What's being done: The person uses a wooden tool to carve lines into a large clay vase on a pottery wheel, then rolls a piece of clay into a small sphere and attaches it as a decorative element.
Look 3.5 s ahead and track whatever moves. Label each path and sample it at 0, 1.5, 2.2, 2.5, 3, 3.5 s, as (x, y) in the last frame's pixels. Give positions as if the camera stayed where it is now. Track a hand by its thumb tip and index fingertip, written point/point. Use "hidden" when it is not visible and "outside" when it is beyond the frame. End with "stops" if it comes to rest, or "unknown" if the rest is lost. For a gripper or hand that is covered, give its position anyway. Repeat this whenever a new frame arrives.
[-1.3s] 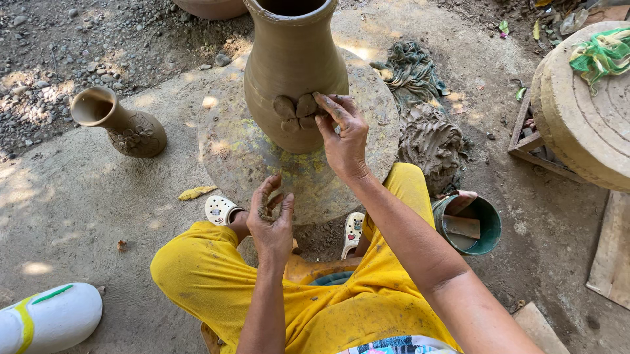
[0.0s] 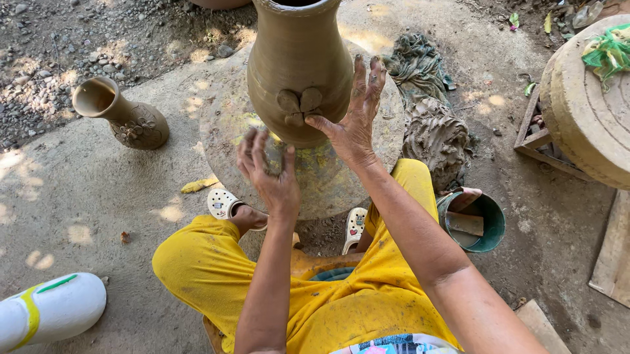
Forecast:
left hand: (294, 148)/(263, 134) (307, 129)/(241, 116) (296, 100)/(223, 80) (300, 101)/(228, 78) (301, 117)/(226, 90) (303, 125)/(224, 100)
right hand: (305, 123)/(361, 63) (309, 122)/(361, 68) (302, 104)/(364, 45) (301, 105)/(363, 47) (304, 117)/(367, 56) (312, 122)/(374, 60)

